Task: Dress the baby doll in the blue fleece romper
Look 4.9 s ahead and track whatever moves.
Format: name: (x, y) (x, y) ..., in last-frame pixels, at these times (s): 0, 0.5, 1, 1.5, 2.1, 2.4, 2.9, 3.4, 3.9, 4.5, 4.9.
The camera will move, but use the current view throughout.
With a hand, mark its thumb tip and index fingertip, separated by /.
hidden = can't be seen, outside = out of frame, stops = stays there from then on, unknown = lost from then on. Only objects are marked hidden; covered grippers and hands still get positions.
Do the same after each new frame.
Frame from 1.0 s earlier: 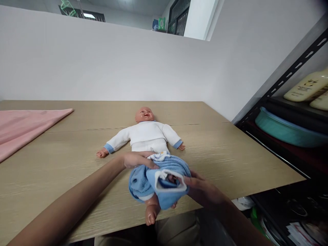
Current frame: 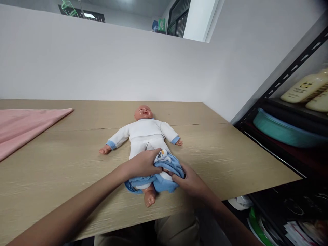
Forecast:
baby doll in white top: (147, 137) (145, 134) (145, 134) (145, 134) (145, 133) (144, 132) (144, 132) (142, 130) (144, 132) (147, 134) (147, 134)
blue fleece romper: (160, 174) (158, 175) (161, 174) (158, 171) (155, 167) (154, 162) (144, 158) (144, 151) (146, 151) (147, 150) (146, 148)
left hand: (162, 169)/(163, 159) (158, 172)/(165, 156) (160, 172)/(166, 155) (158, 166)/(164, 154) (165, 169)/(162, 160) (155, 168)/(152, 152) (133, 150)/(130, 148) (137, 132)/(133, 135) (134, 140)/(134, 139) (132, 132)/(134, 135) (136, 123)/(135, 133)
right hand: (169, 173)/(166, 165) (171, 178)/(170, 168) (175, 177)/(173, 171) (174, 171)/(173, 165) (172, 160)/(169, 154) (168, 145)/(167, 146) (156, 145)/(158, 144) (153, 134)/(155, 135) (160, 137)/(161, 140) (163, 132)/(160, 133) (157, 130)/(159, 132)

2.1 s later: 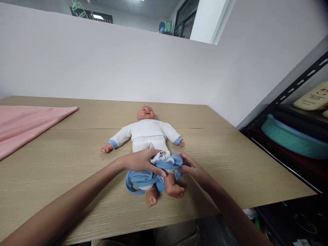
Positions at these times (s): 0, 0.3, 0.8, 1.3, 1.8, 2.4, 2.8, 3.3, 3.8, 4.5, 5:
blue fleece romper: (156, 172) (156, 167) (146, 161) (145, 154) (148, 154) (149, 153) (148, 151) (150, 153) (150, 150) (150, 147) (148, 147)
left hand: (167, 176)/(164, 165) (157, 174)/(154, 156) (135, 154)/(131, 151) (140, 134)/(136, 137) (136, 142)/(136, 141) (134, 133)/(136, 136) (139, 125)/(138, 135) (137, 128)/(140, 134) (134, 132)/(138, 132) (132, 128)/(134, 133) (132, 129)/(133, 132)
right hand: (175, 166)/(171, 159) (171, 149)/(170, 150) (158, 149)/(160, 147) (156, 137)/(158, 137) (162, 140)/(164, 144) (166, 135)/(163, 136) (160, 133)/(162, 135) (163, 130)/(164, 137) (165, 128)/(161, 133) (162, 124)/(161, 123) (124, 131)/(120, 128)

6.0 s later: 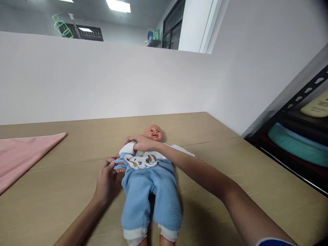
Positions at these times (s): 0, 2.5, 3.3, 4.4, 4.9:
blue fleece romper: (151, 186) (152, 189) (152, 192) (153, 194) (155, 191)
left hand: (116, 160)/(117, 164) (132, 141)/(132, 142) (171, 157)/(168, 154) (167, 152)/(166, 151) (163, 145)/(162, 145)
right hand: (137, 149)/(125, 148) (150, 148)/(152, 149) (187, 164)/(188, 152) (173, 154)/(176, 157) unknown

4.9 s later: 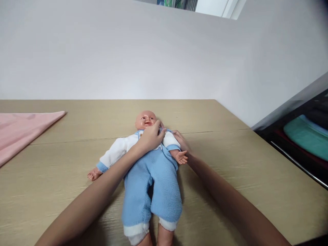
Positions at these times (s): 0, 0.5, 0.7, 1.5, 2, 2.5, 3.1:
baby doll in white top: (151, 154) (152, 154) (152, 155) (152, 156) (153, 153) (153, 153) (159, 153)
blue fleece romper: (152, 174) (152, 174) (152, 174) (153, 176) (157, 174) (157, 174) (165, 173)
left hand: (165, 130)/(164, 130) (160, 131)/(162, 125) (158, 134)/(162, 128) (138, 141)/(137, 143) (130, 152)/(128, 158) (129, 155)/(130, 151) (155, 176)/(161, 163)

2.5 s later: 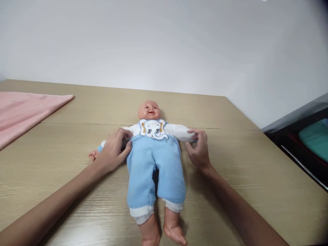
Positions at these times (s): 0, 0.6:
blue fleece romper: (155, 163) (163, 161)
left hand: (130, 141)/(131, 138) (153, 163)/(160, 152)
right hand: (188, 142)/(188, 133) (181, 140)/(180, 128)

